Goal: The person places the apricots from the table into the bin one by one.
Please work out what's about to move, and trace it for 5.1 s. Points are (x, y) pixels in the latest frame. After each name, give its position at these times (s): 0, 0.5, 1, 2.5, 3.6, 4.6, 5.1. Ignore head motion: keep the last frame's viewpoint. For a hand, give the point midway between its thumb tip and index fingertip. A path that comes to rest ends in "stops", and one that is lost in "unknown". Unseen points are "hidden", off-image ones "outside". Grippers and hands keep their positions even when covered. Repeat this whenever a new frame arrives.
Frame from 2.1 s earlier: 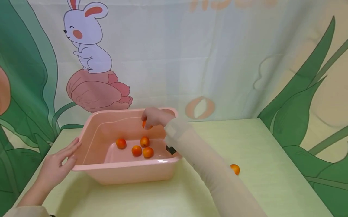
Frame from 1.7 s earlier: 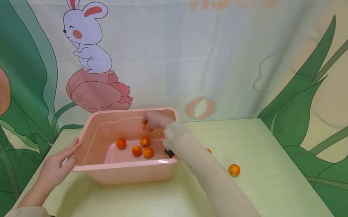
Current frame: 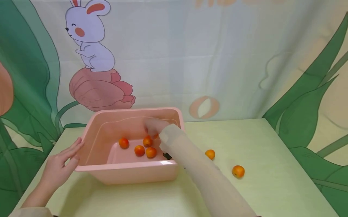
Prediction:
red-orange apricot: (154, 136) (158, 138) (159, 140) (173, 156) stops
right hand: (152, 134) (157, 134) (156, 135) (159, 120) (186, 122) (199, 144) (203, 148)

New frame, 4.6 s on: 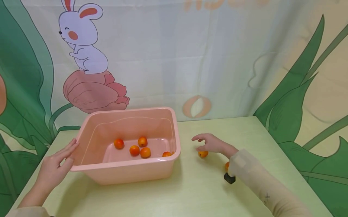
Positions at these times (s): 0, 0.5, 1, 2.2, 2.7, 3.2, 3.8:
yellow-orange apricot: (203, 153) (203, 153) (203, 152) (200, 142) (194, 131) (189, 120) (176, 113)
right hand: (192, 142) (196, 146) (198, 148) (195, 139) (190, 129) (185, 119) (173, 113)

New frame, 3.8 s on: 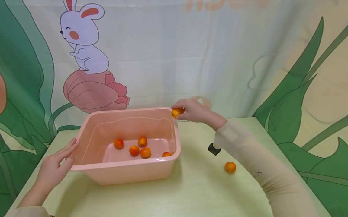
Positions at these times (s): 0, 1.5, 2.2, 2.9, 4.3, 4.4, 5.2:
yellow-orange apricot: (177, 113) (147, 110) (143, 113) (141, 118) (139, 128) (140, 129) (144, 132)
right hand: (174, 113) (147, 111) (143, 113) (141, 117) (142, 128) stops

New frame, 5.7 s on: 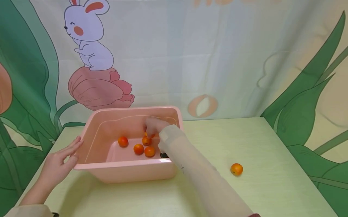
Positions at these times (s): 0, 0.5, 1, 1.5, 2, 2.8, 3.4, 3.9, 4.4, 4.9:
yellow-orange apricot: (150, 134) (152, 136) (153, 137) (153, 138) (154, 137) hidden hidden (170, 146) stops
right hand: (148, 132) (148, 133) (150, 133) (148, 134) (149, 135) (149, 137) (147, 133) (150, 127) (155, 124) (166, 123)

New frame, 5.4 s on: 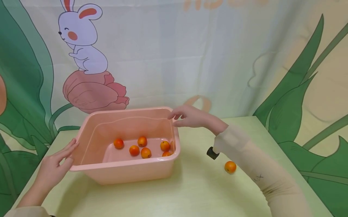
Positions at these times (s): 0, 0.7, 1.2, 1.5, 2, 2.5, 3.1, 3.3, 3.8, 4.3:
right hand: (171, 121) (185, 126) (193, 135) (197, 139) (203, 147) (208, 153) (213, 156) (216, 158) (219, 160) (222, 162)

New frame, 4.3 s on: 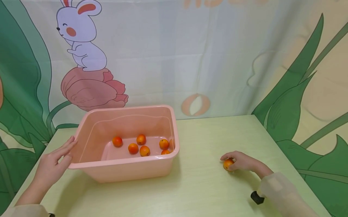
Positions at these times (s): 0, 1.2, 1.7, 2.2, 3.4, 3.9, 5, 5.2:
orange apricot: (228, 165) (226, 162) (225, 158) (221, 154) (211, 141) (206, 136) (190, 124) (187, 123)
right hand: (221, 160) (220, 156) (218, 153) (214, 150) (205, 139) (200, 134) (186, 123) (183, 123)

